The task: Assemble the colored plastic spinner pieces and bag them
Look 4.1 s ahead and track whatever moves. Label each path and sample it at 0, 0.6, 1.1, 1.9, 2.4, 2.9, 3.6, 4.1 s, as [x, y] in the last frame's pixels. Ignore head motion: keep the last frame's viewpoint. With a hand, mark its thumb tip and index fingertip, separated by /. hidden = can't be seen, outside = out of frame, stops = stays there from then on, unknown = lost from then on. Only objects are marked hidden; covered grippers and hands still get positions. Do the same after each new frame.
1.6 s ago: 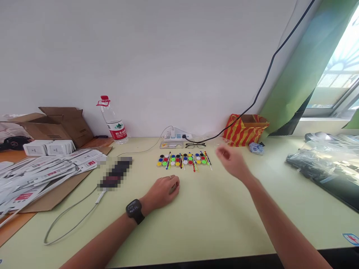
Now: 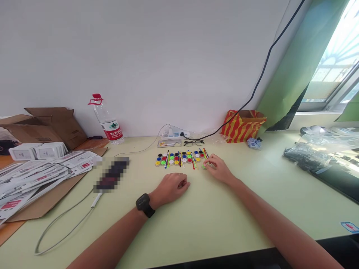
green round spinner base: [204, 166] [205, 167] [205, 167] [205, 167] [205, 167] [200, 171] [193, 179] [188, 175]
green spinner arrow: [206, 155] [206, 155] [206, 155] [208, 156] [205, 155] [196, 162] [196, 162] [192, 168]
left hand: [188, 184]/[182, 188] [187, 183]/[182, 188] [187, 183]/[181, 188] [187, 183]/[182, 187] [187, 183]/[180, 187] [187, 182]/[187, 180] [193, 182]/[191, 180] [192, 177]/[191, 173]
right hand: [206, 164]/[204, 164] [209, 163]/[207, 162] [209, 162]/[209, 164] [213, 158]/[214, 161] [211, 156]/[208, 157] [201, 165]/[201, 168] [199, 166]/[201, 172] [199, 170]/[201, 175]

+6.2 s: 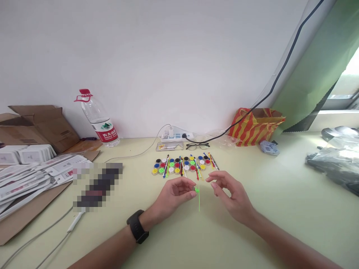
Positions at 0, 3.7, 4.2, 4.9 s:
green round spinner base: [197, 191] [236, 165] stops
green spinner arrow: [199, 199] [237, 164] stops
yellow spinner arrow: [212, 161] [214, 163] [217, 166] [215, 164]
left hand: [197, 195]/[196, 189] [202, 245]/[206, 225] [200, 216]/[202, 221] [198, 218]/[201, 222]
right hand: [214, 185]/[208, 178] [219, 176]/[212, 170] [222, 173]/[215, 171] [223, 171]/[214, 168]

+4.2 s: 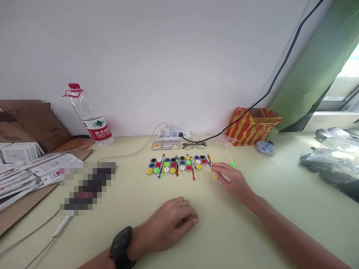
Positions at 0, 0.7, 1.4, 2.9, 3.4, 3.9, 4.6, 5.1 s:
yellow round spinner base: hidden hidden [202, 158] [204, 180] [197, 192] [196, 192] [191, 193] [188, 192]
yellow spinner arrow: [213, 167] [211, 165] [208, 163] [211, 177] [203, 188] [205, 177] [189, 191] [184, 193]
right hand: [218, 174]/[211, 172] [219, 172]/[210, 169] [218, 175]/[209, 170] [215, 175]/[223, 184] [209, 186]/[214, 193] [210, 178]/[204, 179] [196, 190]/[198, 194] [191, 190]/[191, 191]

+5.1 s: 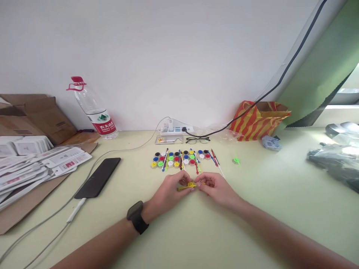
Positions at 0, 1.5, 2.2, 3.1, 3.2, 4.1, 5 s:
white spinner arrow: [220, 170] [220, 170] hidden [222, 171] [222, 170] [212, 159] [210, 160]
left hand: [194, 187]/[192, 186] [198, 200]/[197, 192] [179, 171]/[183, 169] [175, 167]/[176, 173] stops
right hand: [195, 183]/[195, 185] [199, 185]/[200, 186] [216, 166]/[212, 174] [225, 170]/[222, 171] [225, 169]/[223, 170] [222, 167]/[214, 167] [214, 172]/[209, 167]

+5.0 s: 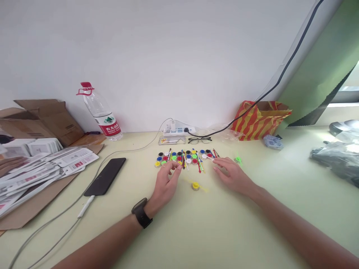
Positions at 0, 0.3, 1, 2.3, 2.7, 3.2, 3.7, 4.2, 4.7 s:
yellow round spinner base: [195, 186] [195, 186] [195, 186] [207, 182] [232, 159] [232, 166] stops
yellow spinner arrow: [196, 185] [196, 185] [196, 185] [204, 179] [231, 158] [232, 165] stops
white round spinner base: [204, 156] [210, 163] [211, 205] [197, 190] [197, 189] [197, 187] stops
white spinner arrow: [212, 158] [217, 163] [216, 196] [207, 176] [233, 152] [228, 149] [199, 181] [195, 186] [199, 185]
left hand: [180, 166]/[181, 170] [180, 166]/[181, 171] [183, 169]/[183, 173] [198, 194]/[199, 175] [197, 194]/[199, 188] [197, 193]/[199, 183] [194, 180]/[195, 170] [195, 186]/[196, 189] [194, 186]/[197, 188]
right hand: [216, 169]/[211, 165] [223, 164]/[224, 170] [222, 188]/[228, 192] [214, 184]/[213, 186] [235, 159]/[238, 162] [232, 160]/[229, 160] [204, 186]/[205, 186] [207, 188]/[202, 192] [210, 188]/[205, 192]

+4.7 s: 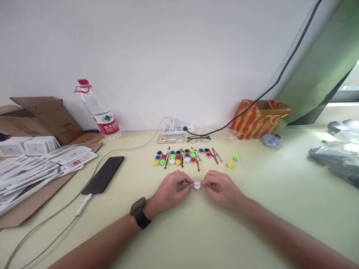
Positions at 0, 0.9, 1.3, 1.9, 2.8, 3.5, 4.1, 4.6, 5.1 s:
yellow round spinner base: [229, 164] [229, 164] [229, 164] [229, 164] [235, 163] [239, 162] stops
yellow spinner arrow: [229, 164] [229, 164] [229, 164] [229, 164] [234, 166] [238, 160] [244, 164] stops
left hand: [192, 185]/[195, 187] [190, 183]/[194, 185] [189, 184]/[194, 187] [188, 176]/[191, 175] [183, 170]/[186, 171] [192, 182]/[197, 181] [196, 192]/[203, 184] [194, 187]/[200, 179] [193, 185]/[198, 184]
right hand: [208, 187]/[203, 191] [206, 184]/[202, 188] [209, 184]/[205, 190] [205, 178]/[202, 169] [231, 162]/[233, 156] [229, 156]/[230, 154] [213, 173]/[210, 172] [211, 168]/[208, 168] [211, 167]/[211, 174]

